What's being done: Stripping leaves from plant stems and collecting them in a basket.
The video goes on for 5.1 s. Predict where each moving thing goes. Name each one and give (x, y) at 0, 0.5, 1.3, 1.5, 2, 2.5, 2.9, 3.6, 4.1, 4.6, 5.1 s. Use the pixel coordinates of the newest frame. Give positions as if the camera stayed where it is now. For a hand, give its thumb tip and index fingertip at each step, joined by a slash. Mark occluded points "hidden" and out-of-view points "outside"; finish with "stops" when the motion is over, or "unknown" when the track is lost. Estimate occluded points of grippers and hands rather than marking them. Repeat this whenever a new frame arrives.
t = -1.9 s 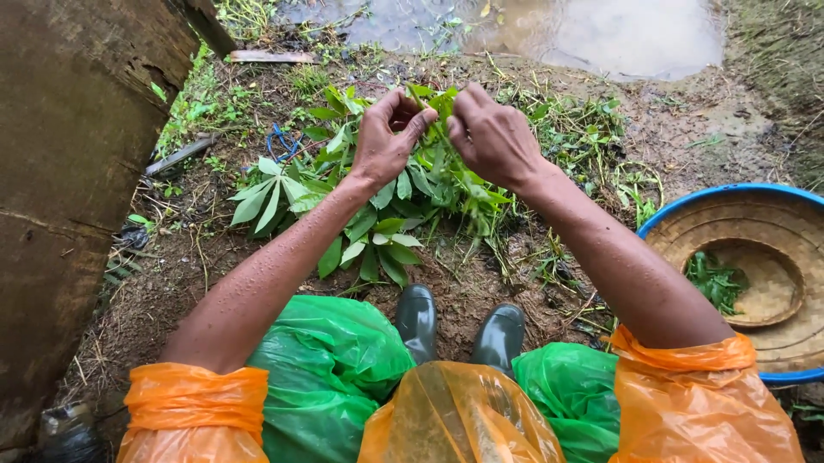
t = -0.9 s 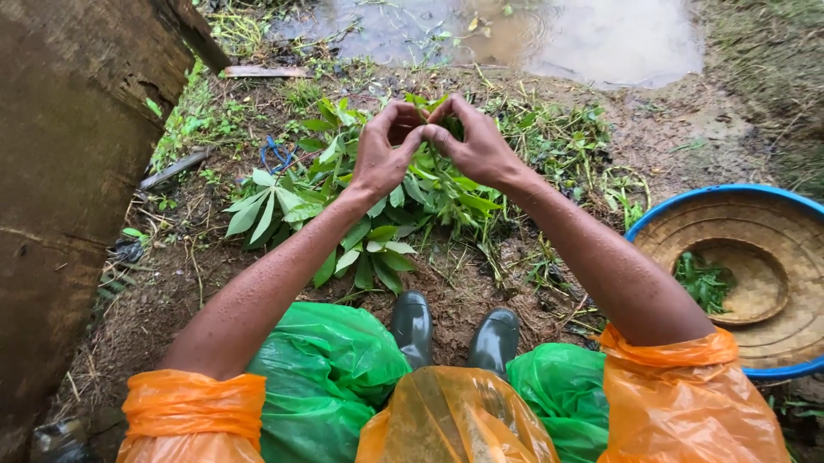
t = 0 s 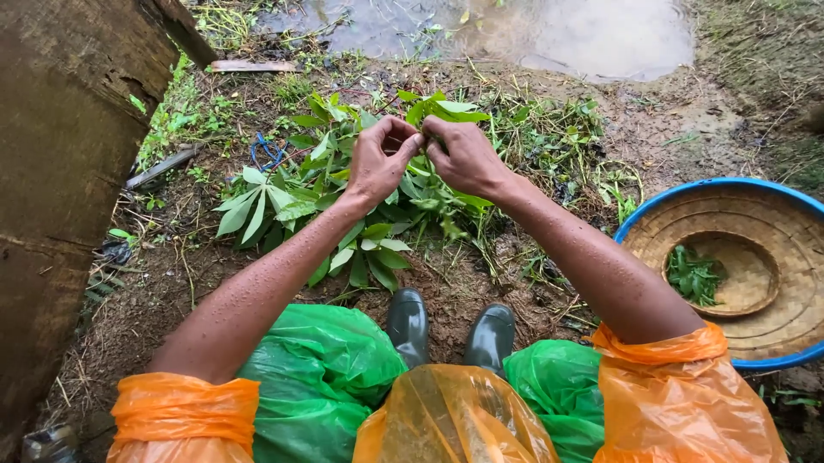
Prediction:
long green leafy stem: (430, 170) (421, 167) (426, 172) (424, 172) (421, 165) (418, 143) (416, 145) (414, 150) (415, 143) stops
left hand: (421, 136)/(417, 133) (407, 122)/(404, 120) (424, 137)/(420, 135) (421, 136)/(419, 132) (423, 138)/(422, 133) (420, 127)/(411, 127) (407, 115)/(407, 111) (424, 148)/(423, 144) (411, 134)/(403, 136) (422, 140)/(414, 140) (426, 144)/(419, 144)
right hand: (434, 145)/(425, 146) (429, 160)/(430, 161) (429, 154)/(431, 151) (430, 157)/(429, 150) (428, 161)/(429, 158) (437, 144)/(439, 153) (437, 149)/(425, 146) (429, 161)/(432, 163) (437, 145)/(443, 156) (419, 153)/(422, 157) (425, 157)/(423, 155)

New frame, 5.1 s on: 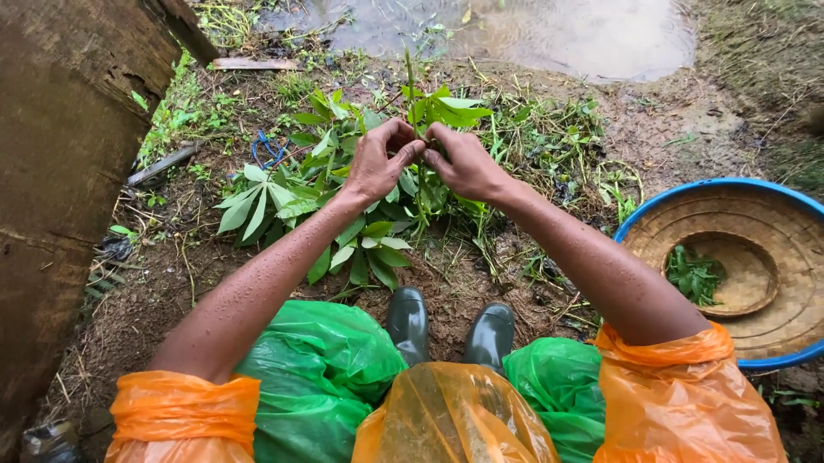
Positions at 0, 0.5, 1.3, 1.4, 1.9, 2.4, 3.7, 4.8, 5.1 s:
long green leafy stem: (418, 139) (417, 140) (439, 138) (436, 136) (434, 142) (424, 138) (419, 138) (413, 138) (409, 137)
left hand: (427, 142)/(420, 142) (421, 140)/(415, 138) (439, 137)/(434, 134) (442, 138)/(436, 133) (437, 138)/(427, 135) (437, 148)/(431, 142) (428, 143)/(434, 137) (431, 151)/(432, 148) (426, 150)/(427, 147)
right hand: (426, 155)/(424, 153) (439, 145)/(431, 148) (448, 162)/(450, 161) (448, 160)/(449, 162) (444, 159)/(448, 156) (450, 164)/(445, 164) (444, 172)/(444, 167) (440, 166)/(442, 166) (443, 161)/(443, 168)

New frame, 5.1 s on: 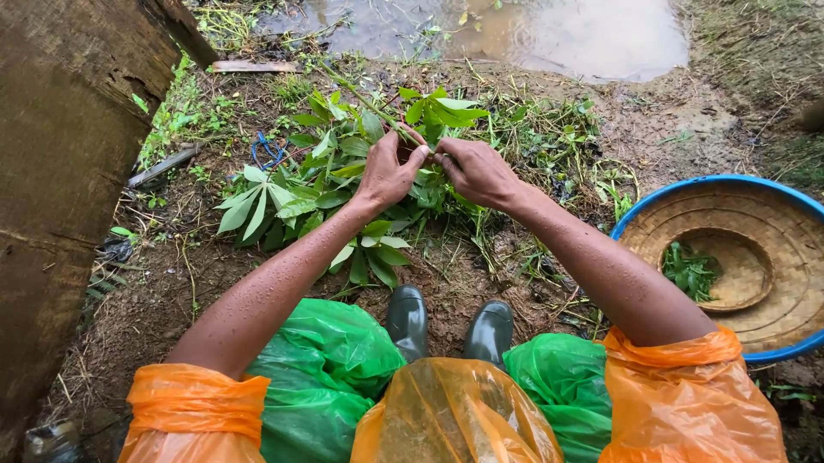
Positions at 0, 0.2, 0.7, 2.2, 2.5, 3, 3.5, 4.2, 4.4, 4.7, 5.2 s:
long green leafy stem: (407, 135) (404, 134) (399, 123) (392, 114) (384, 113) (386, 111) (387, 119) (381, 118) (381, 115) (376, 117) (388, 114)
left hand: (424, 147)/(425, 145) (429, 148)/(430, 145) (419, 140)/(419, 136) (419, 131)/(421, 130) (413, 127)/(411, 124) (416, 131)/(415, 131) (422, 138)/(419, 139) (420, 135)/(417, 135) (415, 126)/(411, 129) (392, 119)/(396, 128) (412, 127)/(413, 134)
right hand: (440, 159)/(440, 165) (444, 157)/(441, 165) (444, 163)/(443, 166) (450, 146)/(446, 145) (424, 164)/(429, 163) (430, 162)/(429, 167) (441, 167)/(435, 166) (439, 145)/(437, 153) (434, 155)/(438, 164) (429, 162)/(433, 167) (443, 161)/(430, 166)

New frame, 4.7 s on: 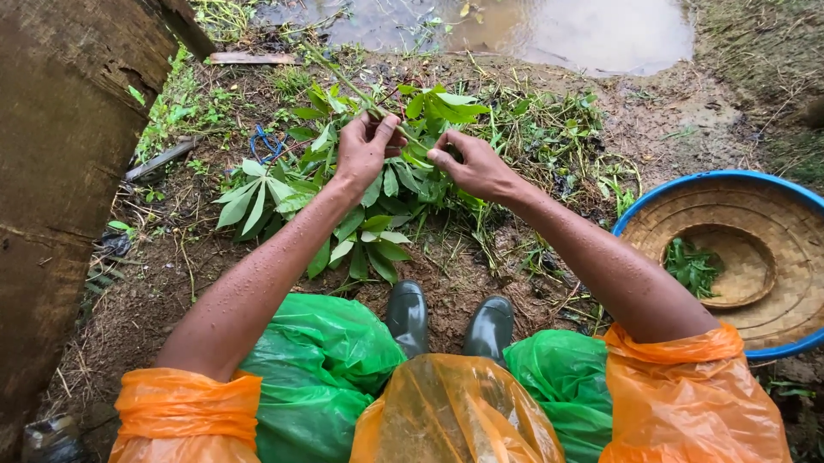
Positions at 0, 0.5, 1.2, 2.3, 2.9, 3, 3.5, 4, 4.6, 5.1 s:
long green leafy stem: (376, 111) (389, 108) (392, 103) (390, 120) (360, 103) (364, 108) (391, 116) (401, 125) (399, 133) (400, 139)
left hand: (392, 113)/(396, 122) (413, 121)/(414, 128) (420, 122)/(418, 127) (434, 135)/(427, 133) (382, 103)/(387, 112) (385, 111)/(388, 119) (418, 126)/(414, 132) (422, 136)/(422, 137) (392, 112)/(401, 130) (392, 117)/(398, 131)
right hand: (430, 157)/(434, 162) (444, 156)/(431, 160) (426, 149)/(420, 152) (447, 147)/(430, 152) (445, 151)/(412, 146) (447, 145)/(424, 140) (427, 153)/(425, 156) (434, 160)/(420, 163) (422, 156)/(411, 158) (426, 159)/(414, 162)

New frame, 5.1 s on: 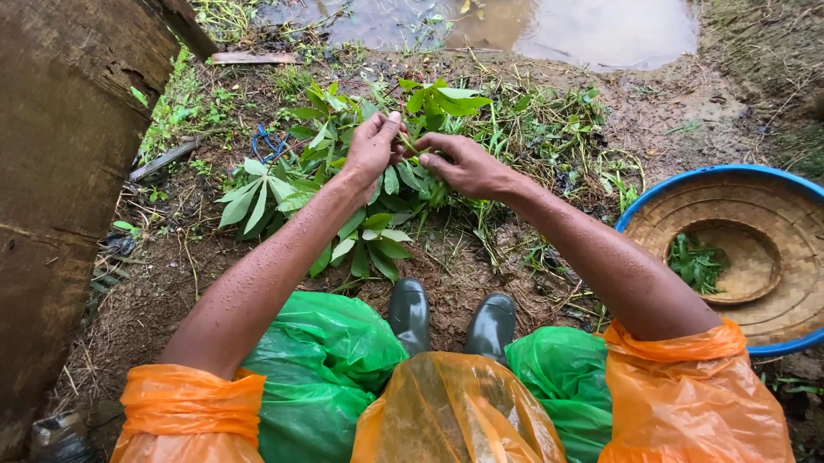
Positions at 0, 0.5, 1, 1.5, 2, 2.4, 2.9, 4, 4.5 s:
long green leafy stem: (402, 135) (396, 160) (462, 191) (415, 179) (455, 176) hidden hidden hidden hidden
green stem with narrow leaves: hidden hidden hidden hidden hidden hidden hidden (476, 152) (499, 137)
cassava sprig with broad leaves: (442, 99) (442, 99) hidden hidden hidden hidden hidden (404, 150) (430, 113)
left hand: (393, 113)/(399, 128) (402, 153)/(392, 164) (464, 213)/(452, 219) (421, 191)/(412, 184) (465, 195)/(457, 197) (367, 158)/(368, 152) (423, 163)/(445, 156) (404, 187)/(404, 179) (443, 135)/(451, 137)
right hand: (427, 156)/(415, 159) (609, 136)/(612, 141) (732, 241)/(765, 242) (696, 207)/(696, 205) (460, 210)/(462, 215) (537, 172)/(540, 175) (528, 146)/(531, 143) (489, 158)/(492, 164) (533, 128)/(532, 127)

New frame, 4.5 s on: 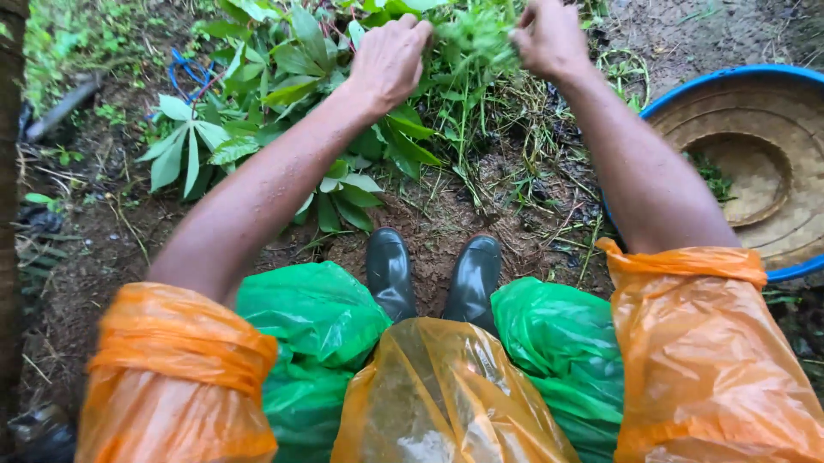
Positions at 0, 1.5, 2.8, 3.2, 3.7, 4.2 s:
green stem with narrow leaves: (479, 41) (453, 52) (446, 104) (457, 118) (409, 88) (409, 100)
cassava sprig with broad leaves: (386, 13) outside hidden hidden hidden hidden
left hand: (407, 44)/(417, 45) outside (394, 13)/(402, 8) (398, 23)/(400, 25) (368, 5)/(376, 2) (388, 23)/(385, 18)
right hand: (522, 26)/(521, 24) outside (400, 25)/(406, 19) (418, 43)/(414, 39) (411, 63)/(402, 57) (406, 62)/(412, 62)

